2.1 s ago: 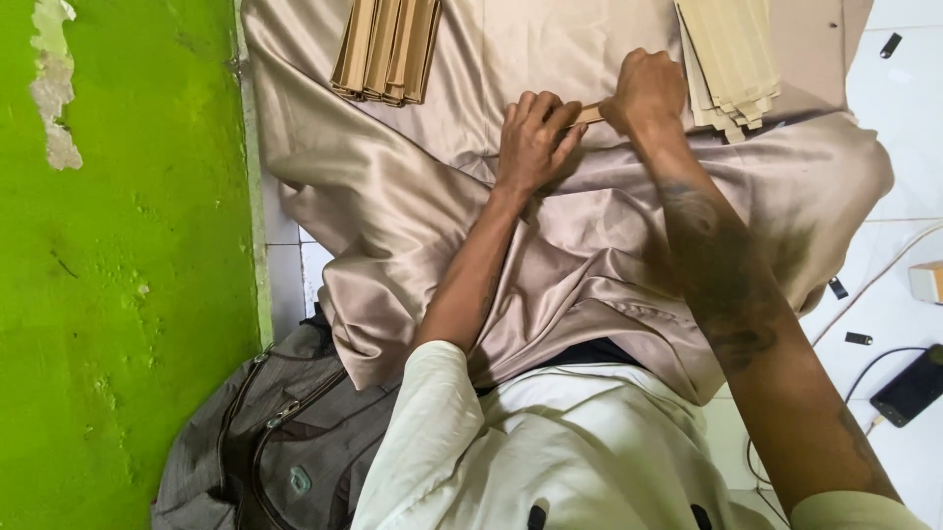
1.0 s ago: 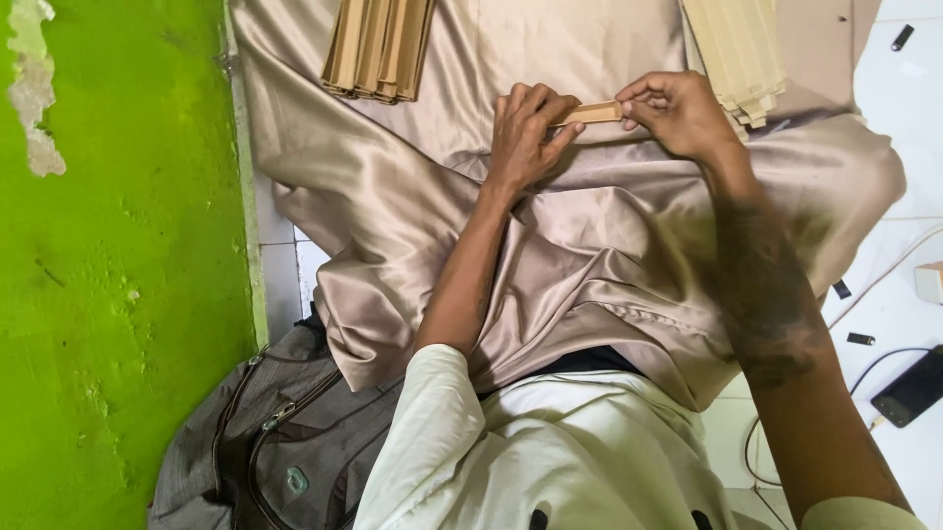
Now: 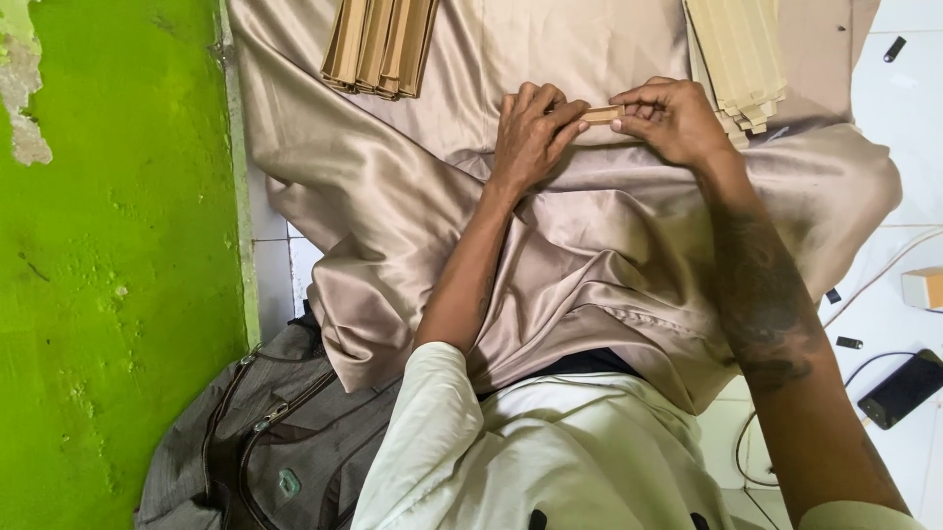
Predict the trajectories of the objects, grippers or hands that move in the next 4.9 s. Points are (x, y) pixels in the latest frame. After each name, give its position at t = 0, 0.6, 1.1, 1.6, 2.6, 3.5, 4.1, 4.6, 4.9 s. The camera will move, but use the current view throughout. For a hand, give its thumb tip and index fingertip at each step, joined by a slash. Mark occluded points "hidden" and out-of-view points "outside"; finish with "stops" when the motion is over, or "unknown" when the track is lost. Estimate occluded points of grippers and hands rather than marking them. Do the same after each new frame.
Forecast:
folded brown cardboard tray: (578, 116) (572, 114) (576, 118) (537, 61) (382, 25) stops
tan cardboard box blank: (738, 44) (738, 44) (738, 44) (738, 44) (738, 44) (732, 35) (581, 91) stops
left hand: (587, 122)/(586, 105) (539, 122)/(537, 99) (541, 116)/(541, 106) (499, 100)/(494, 81) (526, 84)/(520, 58) (535, 88)/(533, 70) (542, 121)/(540, 94) (533, 98)/(525, 98) (519, 107)/(526, 78)
right hand: (612, 129)/(609, 105) (611, 129)/(610, 100) (610, 131)/(610, 103) (611, 132)/(624, 75) (656, 122)/(655, 95) (739, 78)/(738, 92) (615, 122)/(613, 112) (623, 125)/(622, 109) (624, 124)/(619, 111)

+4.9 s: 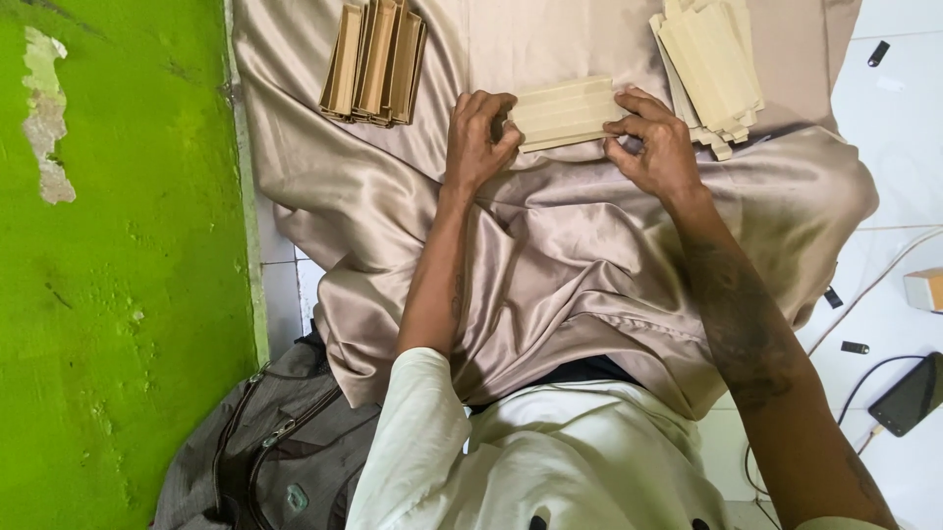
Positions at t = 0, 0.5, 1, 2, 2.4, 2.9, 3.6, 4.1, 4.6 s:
left hand: (508, 128)/(513, 101) (511, 126)/(515, 113) (509, 151)/(526, 129) (508, 125)/(508, 116) (523, 154)/(530, 132) (531, 129)/(536, 127) (551, 131)/(541, 137) (569, 171)/(556, 126) (562, 158)/(556, 125)
right hand: (610, 139)/(605, 127) (600, 137)/(604, 128) (621, 133)/(610, 121) (603, 129)/(611, 124) (607, 126)/(610, 124) (595, 112)/(598, 89) (582, 132)/(576, 125) (576, 152)/(568, 129) (574, 153)/(565, 125)

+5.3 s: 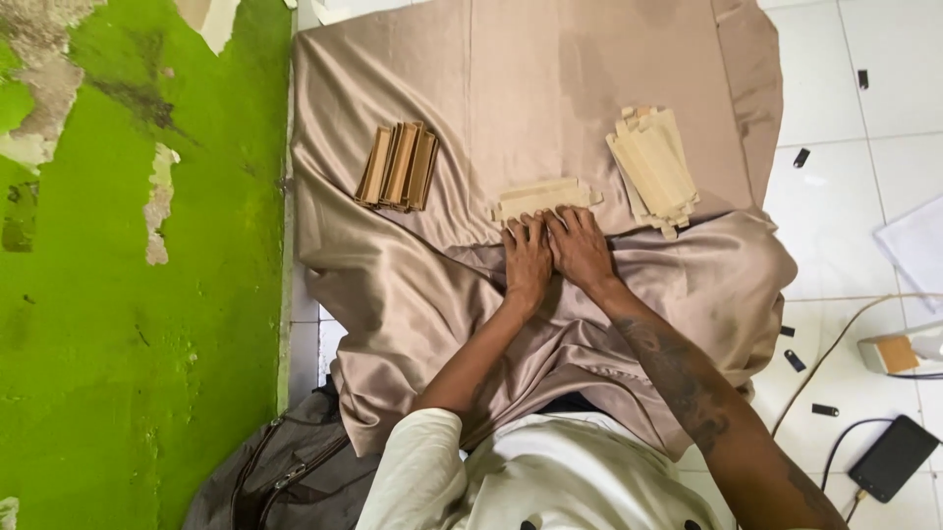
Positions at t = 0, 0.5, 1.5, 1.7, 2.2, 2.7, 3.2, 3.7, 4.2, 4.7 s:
right hand: (551, 234)/(543, 215) (552, 235)/(544, 217) (552, 237)/(546, 219) (552, 237)/(546, 219) (551, 240)/(546, 217) (551, 238)/(545, 214) (563, 248)/(546, 210) (561, 252)/(548, 211) (553, 239)/(545, 213) (555, 231)/(551, 212)

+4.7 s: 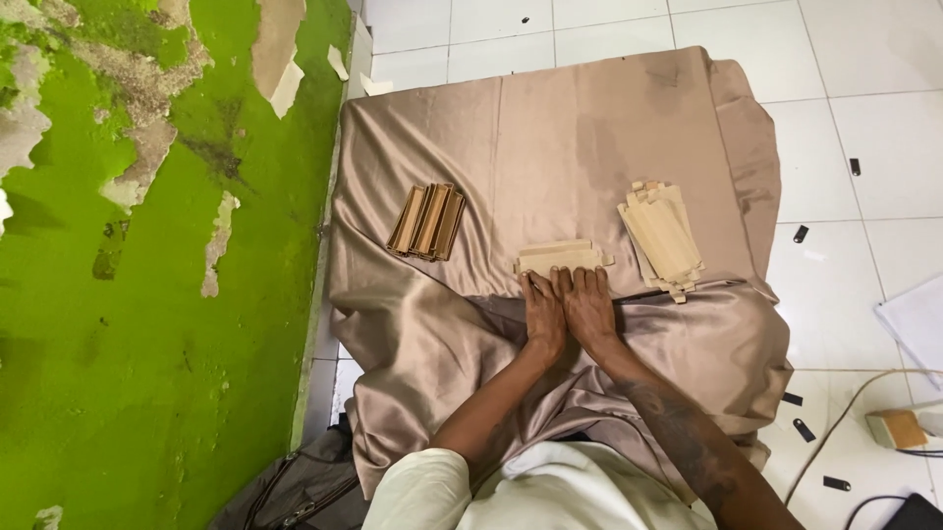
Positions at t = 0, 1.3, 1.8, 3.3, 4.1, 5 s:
left hand: (554, 300)/(551, 270) (546, 270)/(538, 267) (535, 259)/(538, 254) (544, 244)/(547, 249) (548, 242)/(552, 248) (546, 265)/(551, 253)
right hand: (569, 288)/(566, 271) (572, 260)/(578, 260) (577, 261)/(576, 259) (583, 245)/(588, 245) (587, 239)/(587, 248) (577, 263)/(578, 262)

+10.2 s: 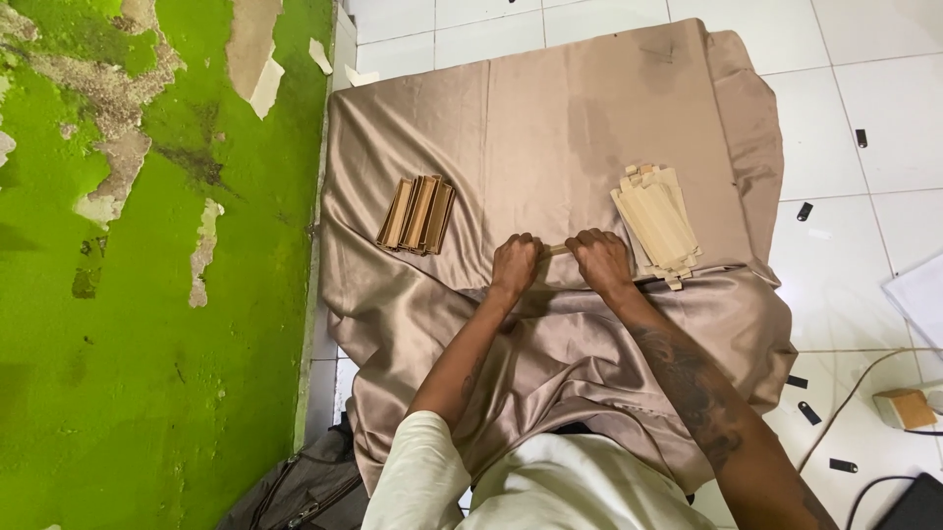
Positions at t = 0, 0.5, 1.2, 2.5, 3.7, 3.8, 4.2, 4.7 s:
left hand: (538, 254)/(537, 257) (536, 265)/(537, 259) (540, 263)/(536, 246) (545, 282)/(547, 260) stops
right hand: (577, 246)/(570, 248) (556, 260)/(559, 252) (561, 267)/(561, 253) (563, 273)/(558, 269) (560, 275)/(564, 275) stops

